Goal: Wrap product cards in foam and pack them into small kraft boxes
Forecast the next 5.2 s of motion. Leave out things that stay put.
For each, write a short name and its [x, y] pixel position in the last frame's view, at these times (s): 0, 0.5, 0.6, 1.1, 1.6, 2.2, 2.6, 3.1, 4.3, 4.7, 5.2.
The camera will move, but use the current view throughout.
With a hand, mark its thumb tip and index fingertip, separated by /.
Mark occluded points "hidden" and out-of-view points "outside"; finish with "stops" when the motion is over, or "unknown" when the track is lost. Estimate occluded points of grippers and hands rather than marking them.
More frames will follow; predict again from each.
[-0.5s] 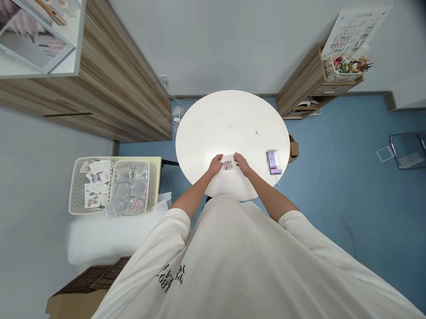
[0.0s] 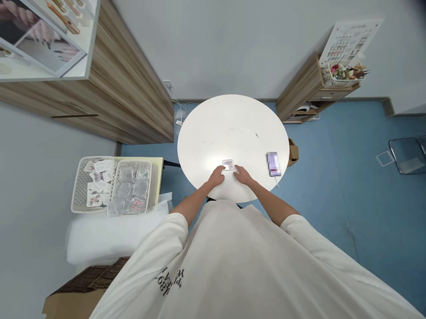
press-on nail product card: [228, 165] [229, 165] [228, 165] [218, 165] [203, 163] stops
small clear plastic case: [228, 165] [228, 165] [228, 165] [218, 164] [203, 163] stops
white foam sheet: hidden hidden hidden hidden hidden hidden hidden hidden [91, 264] [100, 260] [169, 222]
left hand: [222, 177]/[226, 168] [224, 185]/[228, 176] [225, 185]/[228, 177] [212, 183]/[216, 178] [197, 182]/[202, 175] [201, 197]/[202, 185] [202, 220]/[199, 206] [171, 242]/[166, 229] [142, 256]/[139, 239] [157, 258]/[160, 243] [186, 226]/[187, 213]
right hand: [234, 172]/[234, 165] [236, 182]/[233, 169] [236, 182]/[232, 169] [227, 180]/[223, 169] [212, 180]/[209, 167] [220, 196]/[219, 182] [230, 209]/[228, 196] [206, 224]/[204, 213] [138, 247]/[139, 238] [159, 231]/[159, 225] [201, 202]/[197, 193]

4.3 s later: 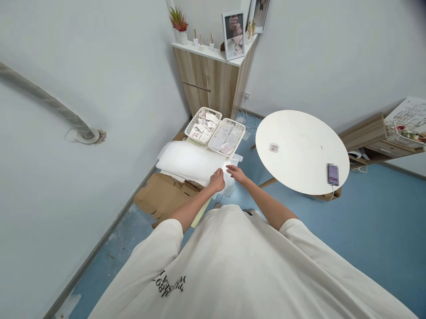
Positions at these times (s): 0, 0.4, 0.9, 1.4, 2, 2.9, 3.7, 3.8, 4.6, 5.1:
press-on nail product card: [274, 148] [274, 148] [274, 148] [274, 148] [274, 148] [274, 148] [274, 148] [274, 148] [284, 149] [300, 157]
small clear plastic case: [274, 148] [274, 148] [274, 148] [274, 148] [274, 148] [274, 148] [274, 148] [274, 148] [284, 149] [300, 157]
white foam sheet: [198, 163] [203, 164] [239, 170] [260, 164] [274, 161] [276, 159] [279, 163] stops
left hand: [222, 180]/[223, 169] [237, 185]/[242, 176] [259, 177]/[261, 170] [284, 164]/[282, 159] [291, 164]/[290, 160] [286, 165]/[285, 162] [285, 160]/[286, 158] [281, 154]/[283, 151] [282, 151]/[285, 148] [296, 158]/[300, 156]
right hand: [228, 170]/[226, 167] [244, 167]/[242, 165] [278, 164]/[274, 159] [300, 153]/[297, 149] [313, 159]/[315, 158] [303, 167]/[300, 165] [303, 169]/[299, 165] [303, 169]/[300, 165] [305, 172]/[302, 169] [306, 173]/[301, 169]

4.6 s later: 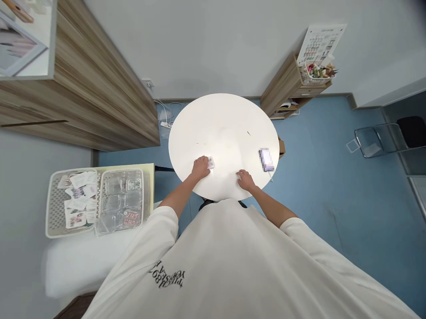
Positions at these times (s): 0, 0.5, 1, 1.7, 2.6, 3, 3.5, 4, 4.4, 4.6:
press-on nail product card: [210, 163] [231, 161] [230, 161] [229, 161] hidden hidden hidden hidden hidden hidden
small clear plastic case: [210, 163] [231, 161] [231, 161] [229, 161] hidden hidden hidden hidden hidden hidden
left hand: [207, 170]/[209, 163] [227, 167]/[230, 161] [228, 167]/[230, 161] [228, 177]/[226, 168] [228, 172]/[233, 165] [227, 166]/[231, 160] [227, 176]/[228, 169] [225, 175]/[227, 172] [225, 171]/[226, 167] [225, 174]/[227, 164]
right hand: [240, 180]/[237, 174] [242, 178]/[237, 174] [242, 176]/[239, 176] [241, 169]/[239, 169] [238, 160]/[237, 162] [242, 159]/[241, 152] [235, 176]/[230, 170] [233, 174]/[231, 172] [232, 168]/[230, 167] [232, 166]/[231, 166]

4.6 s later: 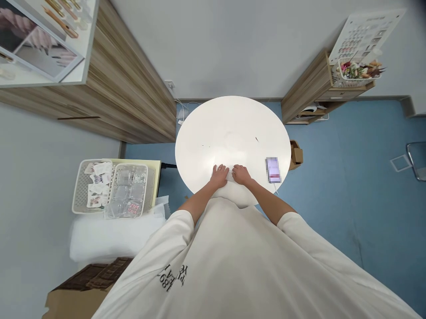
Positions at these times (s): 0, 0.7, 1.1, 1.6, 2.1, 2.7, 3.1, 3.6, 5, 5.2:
white foam sheet: [230, 160] [230, 162] [230, 164] [229, 167] [226, 166] [222, 168] [220, 168] [221, 168] [228, 167] [227, 167]
left hand: [225, 179]/[229, 170] [223, 182]/[228, 168] [226, 184]/[230, 171] [224, 187]/[232, 178] [223, 190]/[231, 179] [220, 184]/[227, 173] [212, 182]/[210, 176] [219, 177]/[215, 177] [224, 186]/[231, 178] [226, 183]/[231, 177]
right hand: [233, 173]/[232, 172] [235, 178]/[234, 171] [241, 180]/[243, 172] [238, 177]/[244, 175] [239, 178]/[241, 175] [232, 178]/[229, 177] [232, 182]/[228, 178] [231, 181]/[228, 176] [234, 188]/[229, 179] [233, 189]/[228, 179]

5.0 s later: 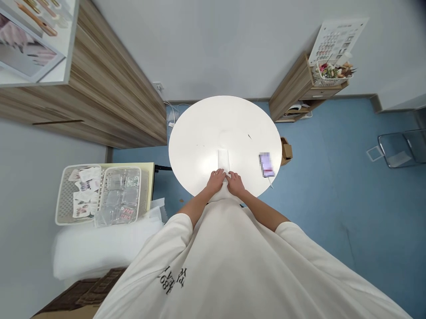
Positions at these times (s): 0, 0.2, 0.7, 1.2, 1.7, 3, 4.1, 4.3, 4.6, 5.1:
white foam sheet: [224, 164] [224, 163] [222, 170] [220, 166] [219, 166] [183, 162] stops
left hand: [221, 183]/[227, 175] [222, 180]/[228, 174] [223, 185]/[224, 178] [217, 182]/[216, 171] [217, 187]/[220, 175] [181, 178]/[185, 167] [171, 248]/[170, 234] [160, 272]/[159, 258] outside/[119, 308] outside
right hand: [231, 184]/[225, 176] [230, 185]/[224, 176] [229, 183]/[224, 180] [223, 168]/[223, 162] [223, 170]/[225, 169] [195, 169]/[194, 167] [199, 223]/[194, 221] [181, 242]/[177, 240] [138, 286]/[134, 285] outside

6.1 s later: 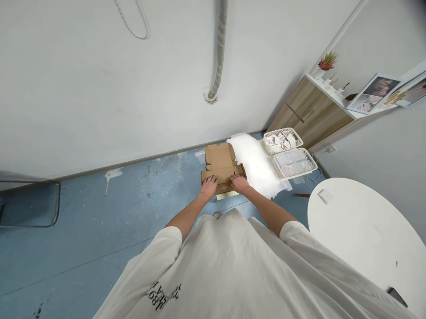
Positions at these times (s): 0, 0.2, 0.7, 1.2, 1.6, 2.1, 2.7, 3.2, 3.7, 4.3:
flat kraft box blank: [222, 166] [221, 166] [222, 163] [223, 156] [256, 158] [330, 193] [364, 240] [363, 234] [356, 228] [357, 228]
left hand: [215, 185]/[219, 181] [214, 186]/[220, 180] [215, 184]/[220, 179] [216, 176]/[222, 168] [250, 175]/[254, 166] [324, 208]/[326, 199] [354, 244]/[354, 237] [348, 233]/[347, 232] [337, 226]/[339, 225] [344, 232]/[345, 231]
right hand: [233, 183]/[230, 181] [235, 183]/[230, 178] [236, 180]/[231, 172] [238, 172]/[233, 162] [269, 175]/[267, 163] [342, 220]/[345, 205] [374, 266]/[374, 254] [362, 255]/[361, 247] [351, 247]/[349, 241] [360, 245]/[355, 242]

